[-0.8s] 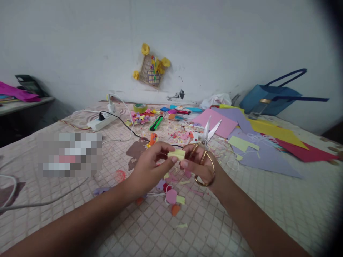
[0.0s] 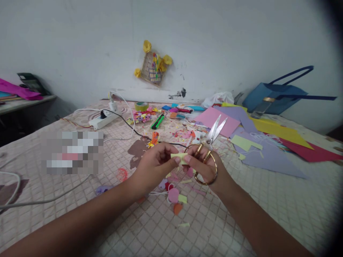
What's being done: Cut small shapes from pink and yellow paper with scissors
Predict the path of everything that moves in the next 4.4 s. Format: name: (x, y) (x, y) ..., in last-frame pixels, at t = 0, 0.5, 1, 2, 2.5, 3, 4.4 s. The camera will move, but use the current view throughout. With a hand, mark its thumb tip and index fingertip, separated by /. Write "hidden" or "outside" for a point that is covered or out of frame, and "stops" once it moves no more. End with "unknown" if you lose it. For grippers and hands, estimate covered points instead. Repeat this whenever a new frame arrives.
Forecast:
gold-handled scissors: (208, 146) (208, 147) (210, 148) (202, 149) (188, 161) (191, 160) (192, 156)
small folded pale yellow paper: (179, 156) (179, 156) (181, 155) (172, 193) (175, 189) (175, 193) (174, 196)
left hand: (181, 159)/(177, 155) (181, 158)/(177, 155) (183, 161)/(181, 161) (170, 201)/(158, 200) (171, 189)/(164, 187) (174, 185)/(175, 190) (172, 186)/(176, 191)
right hand: (185, 157)/(186, 160) (183, 160)/(186, 162) (184, 161)/(186, 162) (188, 157)/(191, 169) (178, 184)/(179, 180) (188, 182)/(188, 181) (185, 172)/(187, 172)

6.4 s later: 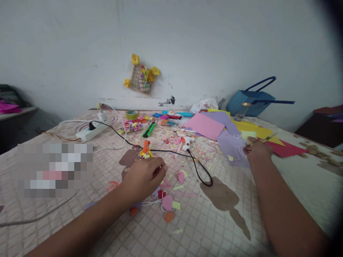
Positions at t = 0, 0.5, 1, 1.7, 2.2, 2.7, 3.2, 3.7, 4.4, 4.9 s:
gold-handled scissors: (258, 142) (257, 143) (239, 151) (187, 174) (182, 181) (181, 176) (182, 174) (182, 174) (182, 174) (185, 170)
pale yellow paper sheet: (248, 136) hidden hidden (152, 150) (156, 152) (160, 158) stops
left hand: (165, 167)/(162, 175) (165, 168)/(162, 177) (170, 171)/(170, 170) (158, 151)/(159, 146) (162, 155)/(163, 148) (167, 161)/(165, 154) (169, 163)/(169, 161) (168, 163)/(169, 158) (168, 165)/(166, 154) (165, 163)/(155, 138)

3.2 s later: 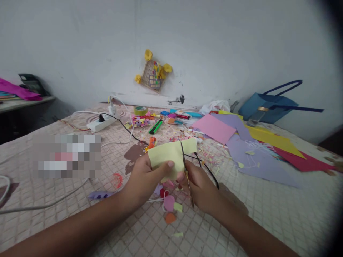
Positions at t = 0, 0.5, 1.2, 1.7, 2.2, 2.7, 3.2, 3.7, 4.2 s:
left hand: (175, 162)/(175, 160) (175, 162)/(175, 157) (173, 165)/(172, 152) (171, 162)/(163, 135) (170, 163)/(165, 136) (170, 164)/(166, 140) stops
right hand: (175, 174)/(178, 177) (175, 173)/(179, 179) (176, 174)/(179, 179) (179, 180)/(187, 186) (183, 187)/(191, 190) (182, 186)/(195, 190) (182, 184)/(197, 189) (181, 182)/(196, 190) (183, 185)/(200, 189)

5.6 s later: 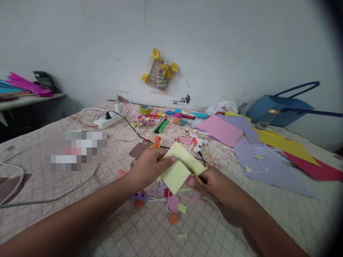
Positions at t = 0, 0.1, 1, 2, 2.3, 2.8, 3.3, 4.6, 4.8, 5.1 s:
gold-handled scissors: (197, 178) (197, 178) (195, 181) (194, 174) (194, 176) (222, 142) (233, 147) (214, 161) (210, 161) (207, 166)
pale yellow paper sheet: (177, 168) (177, 169) (177, 176) (174, 175) (174, 176) (179, 174) (177, 172) (185, 175) (184, 179) (183, 182)
narrow pale yellow paper strip: hidden hidden hidden (192, 160) (192, 160) (231, 134) hidden (244, 154) stops
left hand: (177, 158)/(172, 168) (178, 158)/(171, 169) (179, 164)/(172, 172) (178, 160)/(173, 170) (179, 162)/(172, 171) (179, 160)/(174, 171) (176, 155)/(169, 167) (179, 165)/(176, 169) (179, 166)/(180, 167) (178, 163)/(174, 173)
right hand: (185, 185)/(192, 192) (185, 186)/(193, 193) (184, 186)/(189, 193) (187, 182)/(188, 186) (186, 186)/(188, 185) (232, 147)/(219, 165) (248, 140)/(221, 145) (192, 176)/(192, 169) (191, 179)/(190, 173) (189, 183)/(189, 178)

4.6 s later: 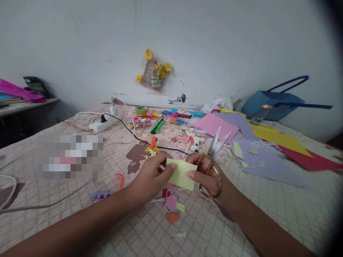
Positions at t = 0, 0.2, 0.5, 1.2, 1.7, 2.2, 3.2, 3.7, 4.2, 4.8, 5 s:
gold-handled scissors: (210, 158) (206, 159) (203, 164) (208, 158) (221, 156) (205, 160) (210, 157) stops
pale yellow paper sheet: (182, 174) (181, 178) (180, 182) (179, 179) (182, 163) (181, 172) (180, 173) (181, 174) (182, 173) (182, 174) (182, 177)
left hand: (175, 164)/(173, 169) (175, 166)/(177, 167) (174, 163)/(171, 173) (132, 123)/(134, 134) (180, 175)/(177, 166) (175, 170)/(177, 169) (186, 181)/(178, 165) (179, 167)/(176, 161) (179, 169)/(177, 162) (179, 168)/(178, 162) (180, 171)/(173, 183)
right hand: (188, 175)/(189, 167) (187, 178)/(187, 172) (186, 182)/(186, 177) (189, 179)/(188, 173) (192, 165)/(197, 164) (198, 162)/(186, 170) (187, 173)/(187, 167) (185, 172)/(188, 169) (186, 172)/(188, 169) (186, 173)/(188, 169) (185, 175)/(187, 170)

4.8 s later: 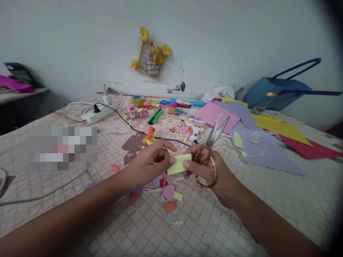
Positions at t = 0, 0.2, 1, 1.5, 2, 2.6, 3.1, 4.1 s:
gold-handled scissors: (208, 148) (209, 149) (207, 154) (205, 154) (193, 165) (185, 171) stops
pale yellow paper sheet: (179, 164) (179, 167) (181, 176) (179, 175) (172, 160) (164, 151) stops
left hand: (176, 159)/(175, 152) (177, 161)/(170, 173) (179, 169)/(170, 180) (176, 167)/(169, 179) (173, 160)/(168, 169) (165, 147)/(160, 158) stops
right hand: (183, 164)/(185, 159) (183, 165)/(184, 160) (182, 165)/(185, 171) (182, 164)/(184, 172) (179, 168)/(185, 173) (176, 173)/(184, 181) unknown

